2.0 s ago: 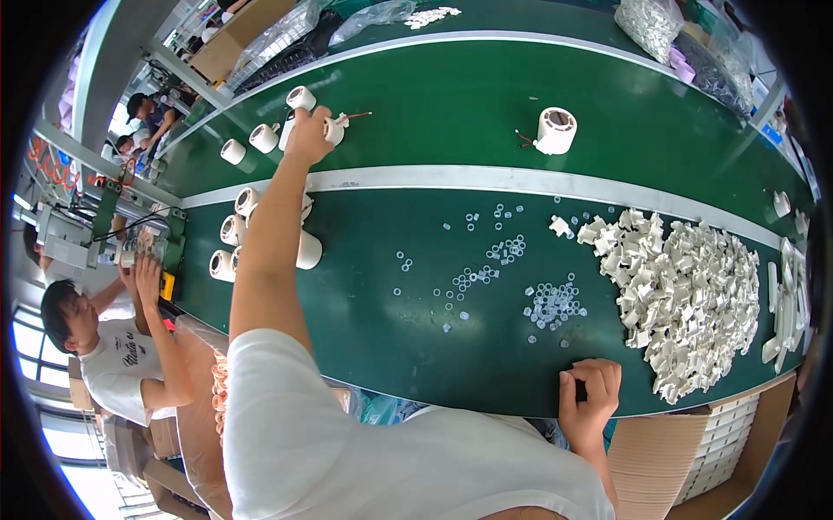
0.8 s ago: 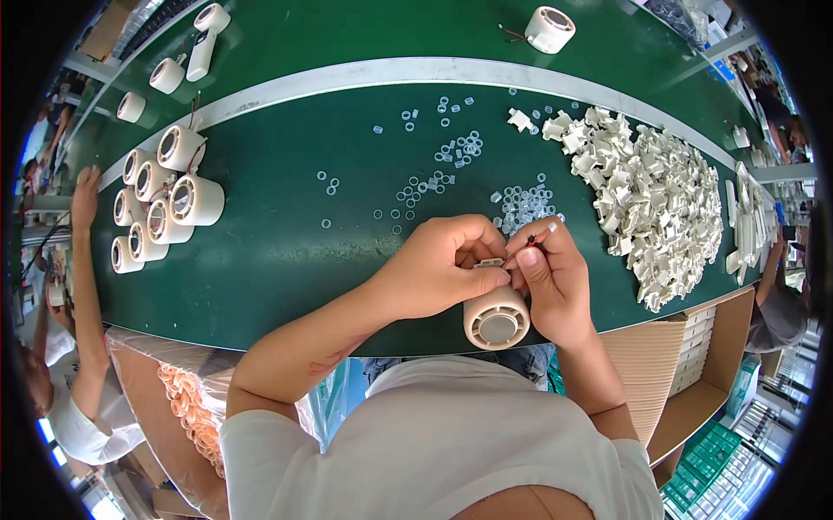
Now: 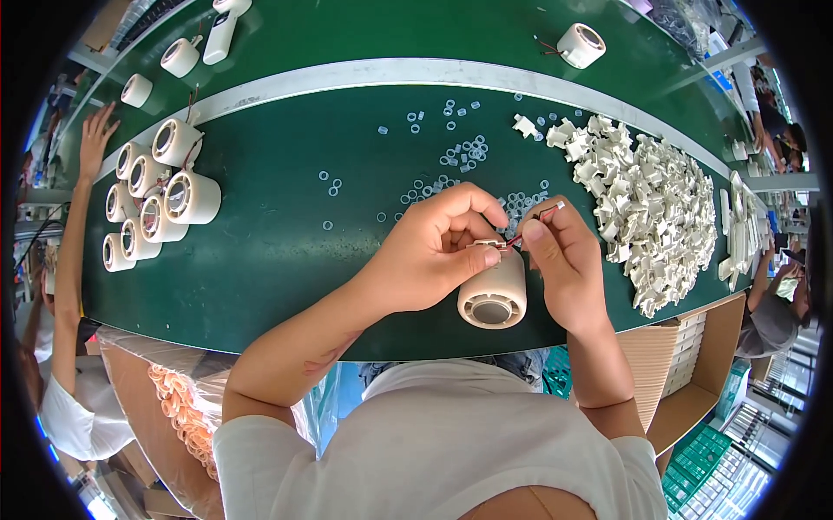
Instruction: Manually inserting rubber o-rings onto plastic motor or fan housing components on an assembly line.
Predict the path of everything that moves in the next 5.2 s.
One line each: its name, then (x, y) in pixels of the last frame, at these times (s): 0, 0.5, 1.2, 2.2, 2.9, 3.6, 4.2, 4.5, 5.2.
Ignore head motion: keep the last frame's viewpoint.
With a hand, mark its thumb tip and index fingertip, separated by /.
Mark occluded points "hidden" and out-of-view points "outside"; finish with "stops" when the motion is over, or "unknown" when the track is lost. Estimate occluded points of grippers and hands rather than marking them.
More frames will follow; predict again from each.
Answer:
white cylindrical fan housing: (492, 291) (489, 296) (474, 293) (474, 283) (506, 303) (454, 186) (551, 250) (588, 108) (600, 43)
white cylindrical fan housing: (180, 56) (180, 56) (180, 56) (180, 56) (180, 56) (180, 56) (180, 56) (180, 56) outside
small white plastic clip: (525, 126) (525, 126) (517, 142) hidden hidden (500, 241) hidden hidden hidden
left hand: (493, 257)/(507, 233) (492, 263)/(506, 251) (475, 254)/(496, 244) (477, 255)/(495, 237) (478, 297)/(482, 283) (492, 250)/(498, 228) (494, 289)/(512, 251) (533, 144)/(524, 153) (340, 21)/outside
right hand: (528, 226)/(521, 233) (510, 199)/(509, 211) (516, 157)/(530, 144) (504, 243)/(481, 236) (530, 99)/(530, 98) (548, 245)/(557, 230) (513, 282)/(515, 252) (531, 306)/(544, 299) (518, 310)/(520, 305)

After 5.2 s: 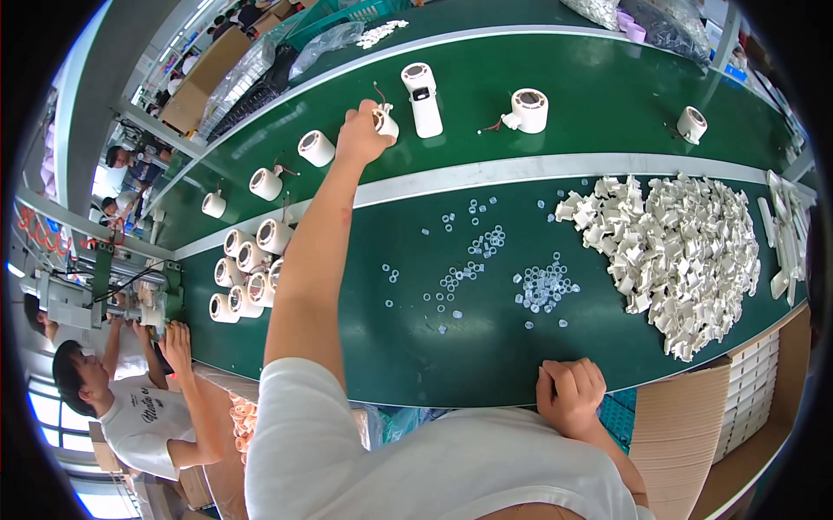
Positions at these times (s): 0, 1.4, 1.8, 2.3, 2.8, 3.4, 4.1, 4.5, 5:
white cylindrical fan housing: (384, 125) (506, 374) (504, 370) (505, 368) (499, 363) (504, 359) (538, 370) (541, 365) (479, 283)
small white plastic clip: hidden hidden hidden (598, 240) (561, 299) (508, 332) hidden hidden (510, 326)
left hand: (391, 137)/(377, 113) (518, 351)/(520, 337) (514, 349)/(526, 337) (509, 344)/(523, 333) (502, 339)/(517, 329) (498, 338)/(518, 327) (511, 372)/(517, 352) (508, 368)/(522, 341) (493, 331)/(498, 291)
right hand: (548, 368)/(547, 362) (539, 337)/(537, 338) (532, 319)/(532, 321) (607, 249)/(603, 230) (565, 300)/(565, 285) (522, 333)/(515, 323) (588, 255)/(573, 240) (587, 255)/(584, 245) (513, 334)/(513, 325)

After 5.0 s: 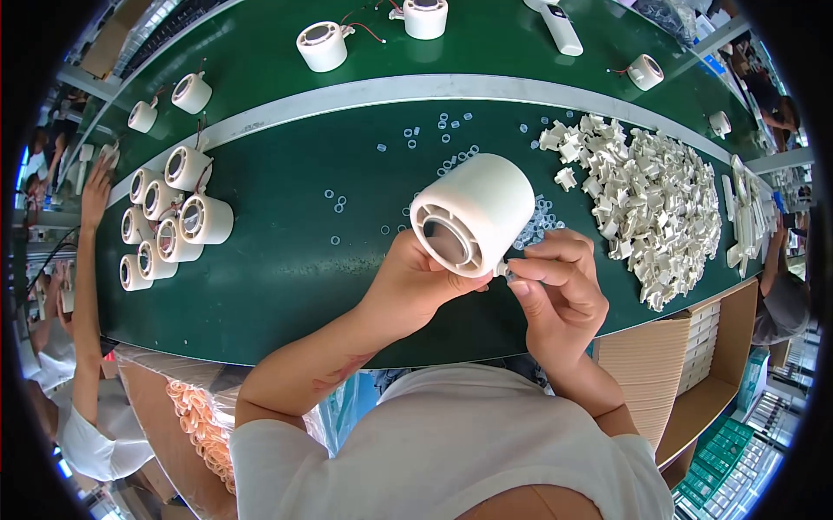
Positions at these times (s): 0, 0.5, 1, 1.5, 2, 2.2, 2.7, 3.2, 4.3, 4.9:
white cylindrical fan housing: (472, 214) (515, 247) (586, 42) (617, 68) stops
white cylindrical fan housing: (424, 16) (424, 16) (424, 16) (476, 43) (519, 298) (515, 320) (499, 327) (502, 323) (502, 312) (503, 310)
small white plastic clip: (565, 178) (565, 178) (565, 178) (565, 178) (565, 178) (565, 178) (565, 178) (565, 178) (495, 273) hidden
left hand: (479, 275)/(481, 224) (500, 284)/(511, 253) (533, 45)/(511, 37) (497, 59)/(489, 25) (526, 339)/(553, 322) (515, 290)/(517, 267) (504, 296)/(515, 275) (503, 296)/(516, 282) (474, 280)/(503, 262) (485, 277)/(505, 260)
right hand: (506, 279)/(512, 269) (511, 289)/(526, 272) (535, 300)/(544, 297) (538, 296)/(546, 287) (543, 265)/(538, 256) (540, 265)/(537, 265) (536, 279)/(533, 284) (539, 218)/(547, 216) (511, 278)/(515, 265) (512, 270)/(494, 261)

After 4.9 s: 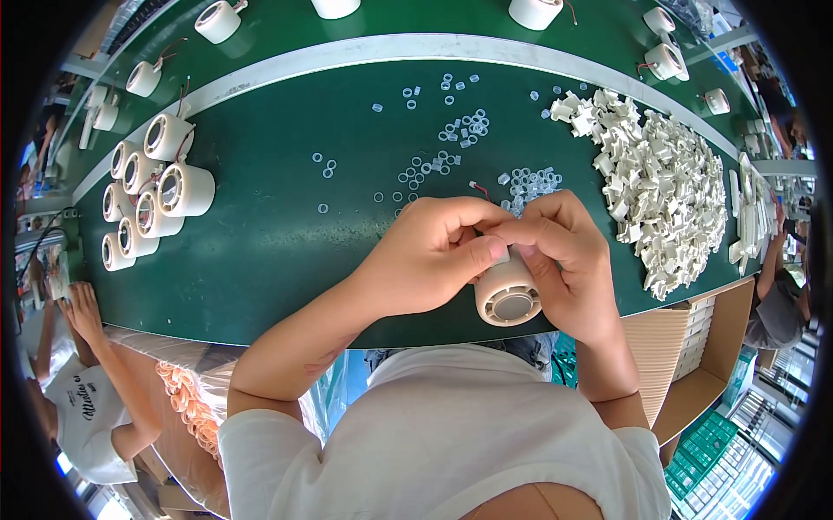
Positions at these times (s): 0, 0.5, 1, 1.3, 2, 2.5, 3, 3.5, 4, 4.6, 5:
white cylindrical fan housing: (506, 290) (534, 291) (500, 183) (486, 170) (504, 184) (500, 199) (573, 31) (644, 25) stops
white cylindrical fan housing: (535, 10) (535, 10) (535, 10) (535, 10) (535, 10) (535, 10) (535, 10) (535, 10) (535, 10) (535, 10) (666, 70)
white cylindrical fan housing: (336, 5) (336, 5) (336, 5) (336, 5) (336, 5) (336, 5) (336, 5) outside (361, 12) (226, 99) (165, 196)
white cylindrical fan housing: (217, 21) (217, 21) (217, 21) (217, 21) (217, 21) (217, 21) (217, 21) (217, 21) outside (278, 69) (185, 178)
small white plastic clip: hidden hidden (517, 254) (510, 233) (519, 248) hidden hidden hidden hidden hidden hidden
left hand: (490, 254)/(512, 236) (482, 297)/(490, 281) (507, 266)/(518, 216) (498, 242)/(498, 207) (502, 257)/(507, 220) (495, 258)/(498, 222) (542, 66)/(533, 79) outside outside (307, 100)/(283, 67) (226, 183)/(190, 157)
right hand: (518, 248)/(500, 237) (573, 187)/(570, 170) (564, 228)/(571, 218) (523, 253)/(531, 238) (521, 258)/(536, 246) (509, 261)/(516, 248) (573, 275)/(587, 277) (554, 293)/(565, 293) (664, 287)/(668, 285) (673, 77)/(679, 54) (654, 66)/(657, 52)

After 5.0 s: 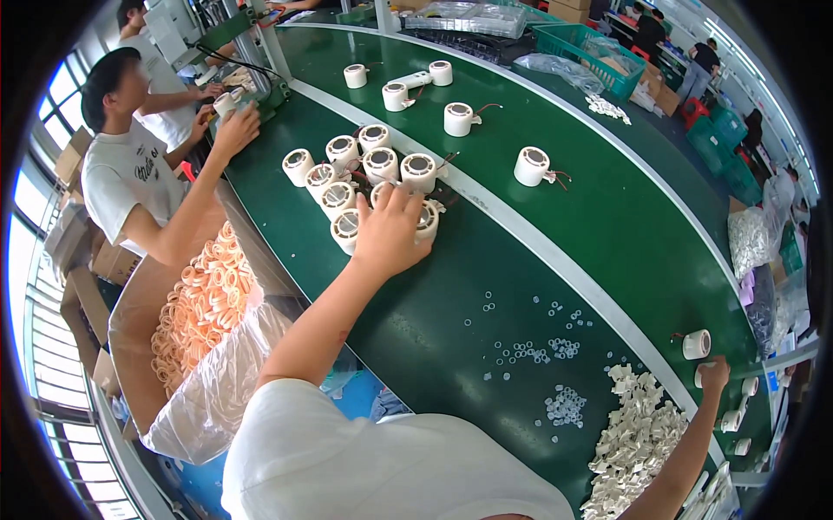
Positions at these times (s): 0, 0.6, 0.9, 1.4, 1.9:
white cylindrical fan housing: (704, 376) (472, 251) (402, 243) stops
white cylindrical fan housing: (385, 198) (378, 192) (374, 189) (367, 184) (367, 184)
white cylindrical fan housing: (423, 217) (391, 211) stops
white cylindrical fan housing: (531, 165) (531, 165) (531, 165) (527, 189) (455, 220)
white cylindrical fan housing: (458, 118) (478, 121) (479, 132) (437, 188) (434, 191)
white cylindrical fan housing: (396, 96) (396, 96) (396, 96) (396, 96) (431, 113)
left hand: (423, 239)/(424, 201) (486, 140)/(486, 114) (479, 147)/(483, 128) (438, 198)/(445, 199) (436, 126)/(430, 101)
right hand: (705, 369)/(715, 359) (483, 267)/(471, 237) (474, 207)/(488, 169) (531, 208)/(548, 191) (450, 254)/(474, 213)

